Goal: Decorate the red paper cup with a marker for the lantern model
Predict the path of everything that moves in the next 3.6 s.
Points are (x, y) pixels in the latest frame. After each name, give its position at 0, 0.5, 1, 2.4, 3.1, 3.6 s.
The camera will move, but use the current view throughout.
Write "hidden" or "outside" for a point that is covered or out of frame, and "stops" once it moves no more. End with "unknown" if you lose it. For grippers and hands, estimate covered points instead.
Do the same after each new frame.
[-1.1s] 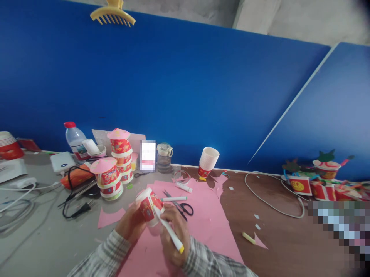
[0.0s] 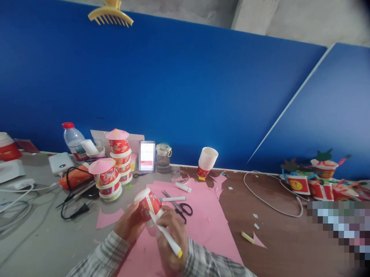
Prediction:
white marker with yellow end: hidden (173, 228) (173, 228) (174, 229) (167, 243) (167, 242)

